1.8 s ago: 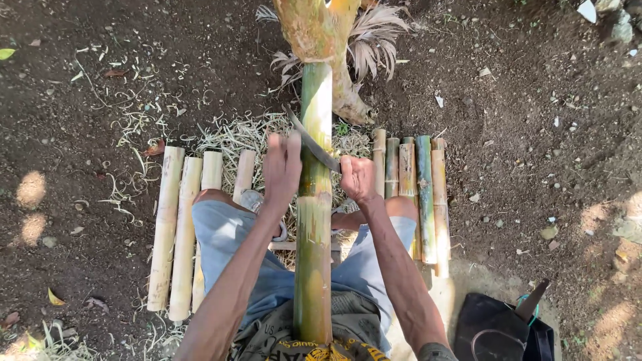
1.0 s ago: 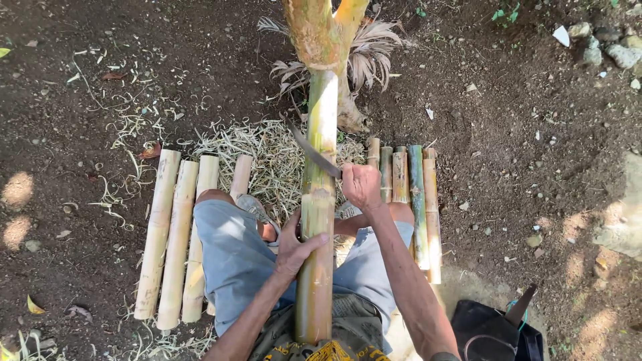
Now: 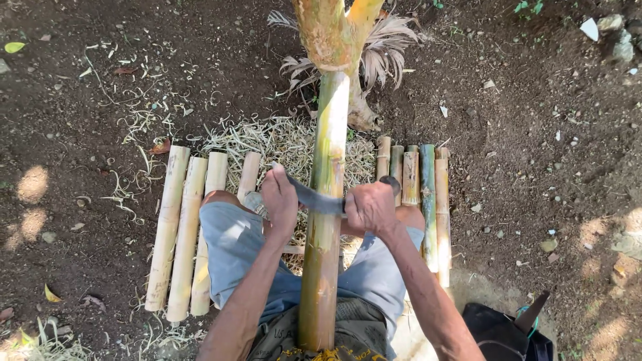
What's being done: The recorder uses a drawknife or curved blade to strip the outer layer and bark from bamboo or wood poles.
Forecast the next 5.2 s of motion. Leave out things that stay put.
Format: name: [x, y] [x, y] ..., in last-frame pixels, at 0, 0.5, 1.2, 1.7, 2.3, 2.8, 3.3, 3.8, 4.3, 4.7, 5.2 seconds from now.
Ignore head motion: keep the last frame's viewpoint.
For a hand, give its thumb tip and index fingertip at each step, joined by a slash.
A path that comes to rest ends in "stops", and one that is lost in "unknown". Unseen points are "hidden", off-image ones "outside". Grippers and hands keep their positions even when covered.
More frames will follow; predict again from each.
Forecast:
curved sickle knife with dark handle: [332, 206] [332, 202] [330, 188] [327, 183] [335, 159] [329, 200] [334, 201] [333, 209] [335, 187] [334, 173] [336, 159]
left hand: [277, 165]/[286, 181] [277, 168]/[284, 184] [279, 156]/[285, 162] [275, 151]/[285, 168] [294, 127]/[295, 135] [277, 165]/[287, 179] [283, 167]/[289, 179] [278, 181]/[287, 194] [279, 161]/[288, 176] [290, 156]/[289, 165] [295, 139]/[292, 142]
right hand: [348, 198]/[353, 203] [348, 190]/[356, 199] [347, 178]/[356, 187] [344, 173]/[352, 182] [352, 154]/[359, 164] [346, 191]/[354, 200] [354, 190]/[357, 192] [381, 174]/[378, 176] [378, 161]/[376, 165] [377, 151]/[379, 149] [379, 136]/[376, 137]

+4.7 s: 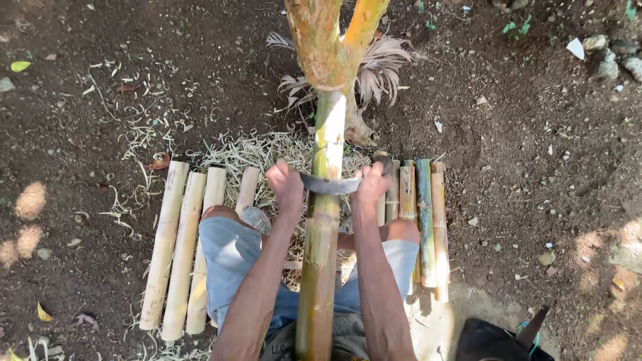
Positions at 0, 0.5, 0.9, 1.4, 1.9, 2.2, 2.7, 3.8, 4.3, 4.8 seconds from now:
curved sickle knife with dark handle: [335, 187] [337, 173] [338, 189] [335, 195] [337, 202] [339, 199] [335, 195] [335, 196] [335, 192] [337, 187]
left hand: [291, 170]/[290, 178] [296, 153]/[294, 156] [289, 161]/[295, 173] [289, 171]/[297, 174] [292, 174]/[299, 183] [287, 166]/[298, 181] [286, 166]/[294, 177] [286, 174]/[293, 185] [286, 174]/[288, 181] [286, 166]/[296, 177]
right hand: [377, 165]/[379, 163] [379, 150]/[376, 151] [376, 167]/[374, 169] [373, 172]/[372, 172] [373, 178]/[371, 171] [376, 176]/[373, 180] [375, 173]/[372, 177] [380, 172]/[380, 168] [380, 160]/[379, 162] [380, 162]/[381, 157]

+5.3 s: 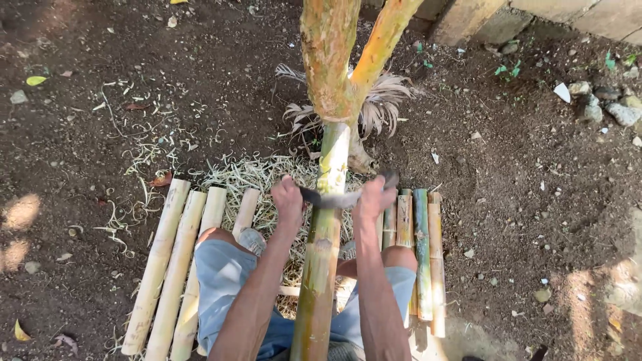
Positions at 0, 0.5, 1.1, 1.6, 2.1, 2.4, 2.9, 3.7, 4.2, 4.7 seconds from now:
curved sickle knife with dark handle: [335, 202] [336, 201] [339, 207] [343, 179] [348, 181] [344, 221] [342, 256] [348, 266] [345, 246] [354, 205]
left hand: [286, 176]/[296, 190] [288, 167]/[296, 186] [289, 181]/[301, 191] [298, 155]/[301, 165] [308, 145]/[313, 156] [301, 189]/[306, 202] [326, 293]/[316, 267] [325, 270]/[323, 249] [328, 234]/[321, 233] [322, 195]/[324, 188]
right hand: [380, 178]/[379, 176] [372, 184]/[369, 186] [379, 187]/[380, 183] [382, 161]/[382, 159] [389, 167]/[387, 160] [385, 199]/[387, 191] [387, 229]/[380, 229] [389, 236]/[382, 236] [372, 260]/[367, 256] [363, 222]/[365, 209]

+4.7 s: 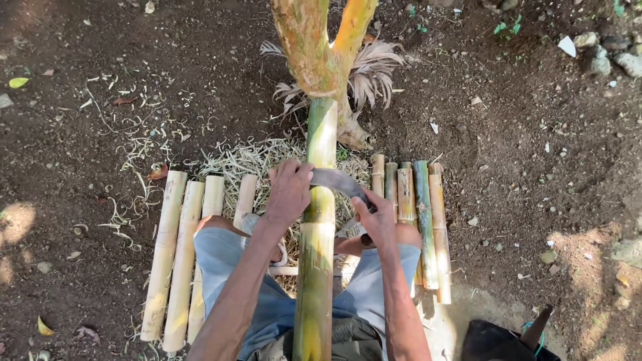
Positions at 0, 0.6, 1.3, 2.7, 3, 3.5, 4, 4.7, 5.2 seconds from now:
curved sickle knife with dark handle: [344, 183] [346, 176] [345, 169] [342, 202] [341, 163] [341, 180] [339, 207] [340, 225] [343, 210]
left hand: [310, 175]/[311, 168] [316, 172]/[310, 167] [316, 166]/[313, 157] [312, 199]/[307, 198] [311, 160]/[304, 158] [313, 174]/[308, 178] [309, 203]/[304, 199] [335, 277]/[343, 261] [274, 199]/[270, 179]
right hand: [354, 199]/[356, 186] [348, 187]/[362, 175] [346, 179]/[360, 162] [345, 213]/[355, 193] [344, 174]/[353, 154] [345, 189]/[354, 171] [344, 215]/[351, 194] [347, 239]/[357, 218] [349, 223]/[362, 201]

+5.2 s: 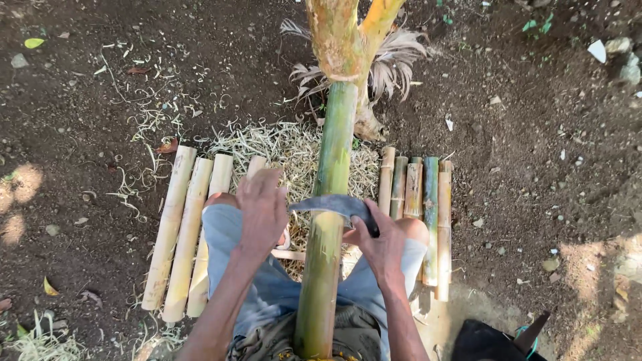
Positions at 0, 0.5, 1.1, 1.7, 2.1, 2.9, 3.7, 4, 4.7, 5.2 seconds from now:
curved sickle knife with dark handle: [349, 207] [357, 149] [349, 204] [350, 170] [346, 171] [347, 168] [334, 241] [379, 235] [384, 227] [357, 174]
left hand: [282, 189]/[280, 169] [322, 144]/[323, 139] [312, 200]/[314, 198] [325, 171]/[318, 171] [320, 169]/[313, 170] [320, 168]/[315, 169] [296, 244]/[290, 241] [312, 261]/[308, 232] [334, 255]/[321, 230] [306, 208]/[298, 181]
right hand: [354, 220]/[369, 199] [359, 159]/[372, 142] [352, 215]/[365, 195] [354, 182]/[366, 165] [348, 181]/[360, 165] [351, 179]/[361, 162] [335, 253]/[344, 227] [380, 253]/[395, 242] [385, 246]/[385, 258] [365, 184]/[374, 193]

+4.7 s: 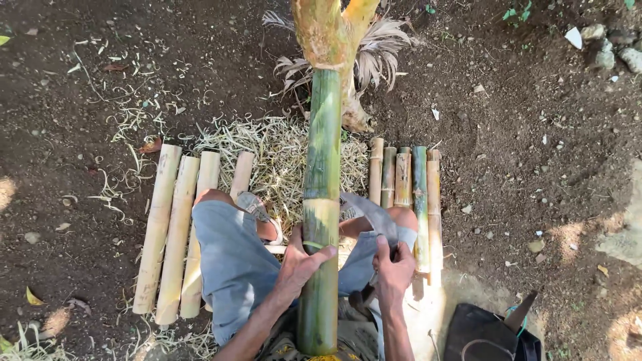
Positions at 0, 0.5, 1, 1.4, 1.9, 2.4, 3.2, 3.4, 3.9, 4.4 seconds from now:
curved sickle knife with dark handle: [381, 220] [353, 168] [349, 138] [346, 186] [346, 153] [348, 174] [350, 169] [350, 192] [346, 241] [345, 205]
left hand: [332, 249]/[318, 225] [302, 203]/[293, 177] [322, 123]/[311, 130] [319, 171]/[308, 176] [314, 138]/[305, 145] [317, 161]/[311, 164] [329, 147]/[315, 156] [331, 171]/[315, 181] [322, 229]/[309, 233] [316, 183]/[306, 193]
right hand: [382, 238]/[383, 251] [361, 177]/[370, 185] [347, 146]/[361, 127] [348, 190]/[363, 174] [344, 157]/[361, 141] [346, 182]/[359, 166] [348, 176]/[361, 163] [348, 199]/[357, 185] [346, 249]/[355, 231] [346, 216]/[359, 190]

